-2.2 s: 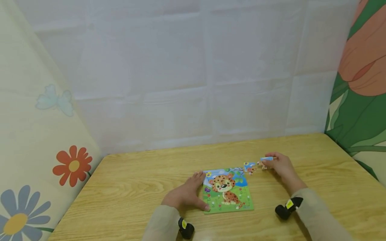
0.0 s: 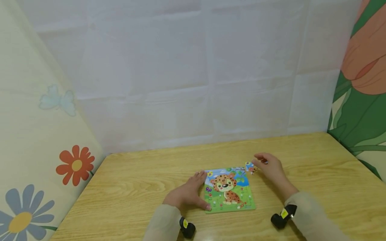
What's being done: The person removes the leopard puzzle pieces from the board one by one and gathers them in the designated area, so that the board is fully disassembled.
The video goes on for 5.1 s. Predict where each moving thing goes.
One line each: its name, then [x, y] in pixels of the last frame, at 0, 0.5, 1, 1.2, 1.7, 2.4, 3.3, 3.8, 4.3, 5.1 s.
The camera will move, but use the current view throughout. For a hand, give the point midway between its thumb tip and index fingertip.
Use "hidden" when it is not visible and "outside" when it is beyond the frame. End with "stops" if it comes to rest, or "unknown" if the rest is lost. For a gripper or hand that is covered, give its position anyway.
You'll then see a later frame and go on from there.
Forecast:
blue puzzle piece with green leaves: [238, 175] [238, 175] [238, 175] [239, 175] [238, 175] [238, 175] [237, 173] [237, 172] [237, 172] [243, 168]
right hand: [241, 157] [227, 166] [220, 172] [219, 174] [219, 175] [219, 175] [219, 174] [218, 174] [218, 172] [225, 164]

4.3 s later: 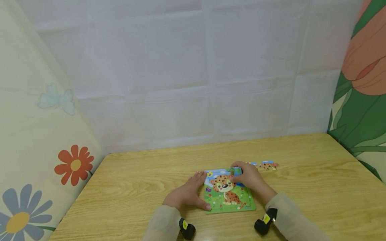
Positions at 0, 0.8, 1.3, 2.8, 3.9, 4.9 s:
blue puzzle piece with green leaves: [237, 172] [243, 168] [253, 166] [284, 161] [284, 162] hidden
right hand: [218, 172] [225, 164] [236, 161] [266, 155] [268, 158] [261, 147]

